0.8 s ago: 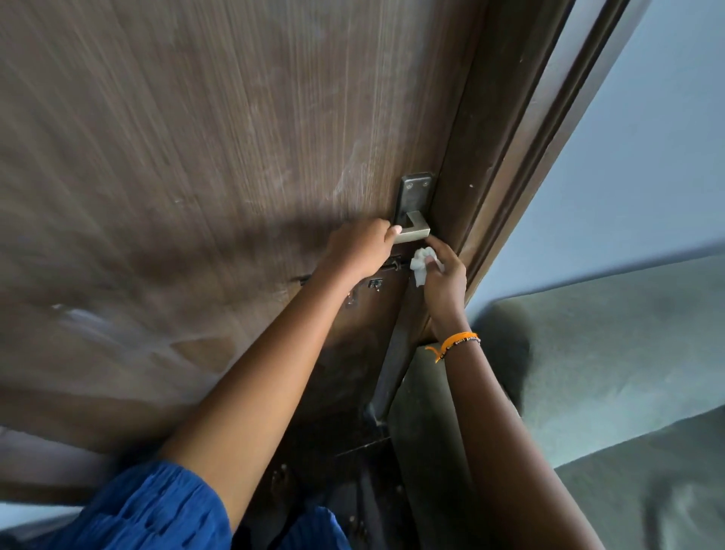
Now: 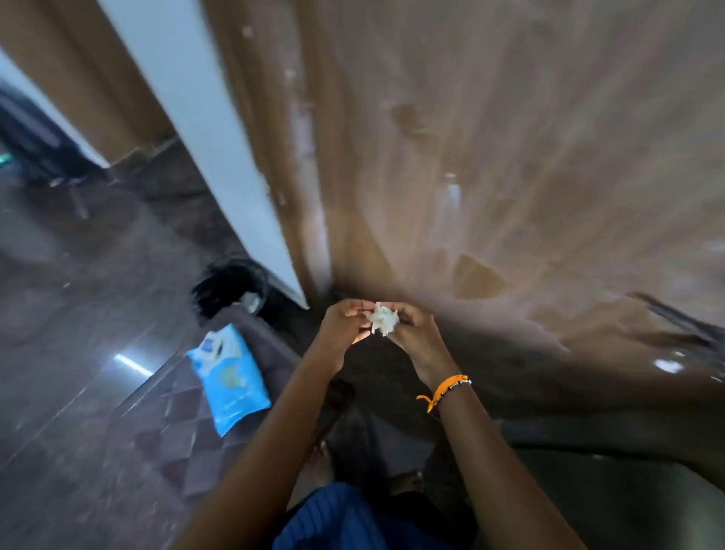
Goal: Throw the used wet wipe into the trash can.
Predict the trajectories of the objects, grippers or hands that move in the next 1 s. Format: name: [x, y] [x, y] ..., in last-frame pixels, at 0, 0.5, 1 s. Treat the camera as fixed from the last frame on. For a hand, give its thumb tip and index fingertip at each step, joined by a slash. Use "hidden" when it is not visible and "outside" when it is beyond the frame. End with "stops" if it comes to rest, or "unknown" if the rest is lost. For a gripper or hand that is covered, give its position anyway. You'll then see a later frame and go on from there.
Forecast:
crumpled white wet wipe: [384, 320] [240, 295] [223, 279]
left hand: [365, 321]/[375, 308] [207, 313]/[213, 303] [193, 286]/[196, 282]
right hand: [384, 326]/[376, 310] [249, 299]/[238, 289] [226, 279]/[224, 275]

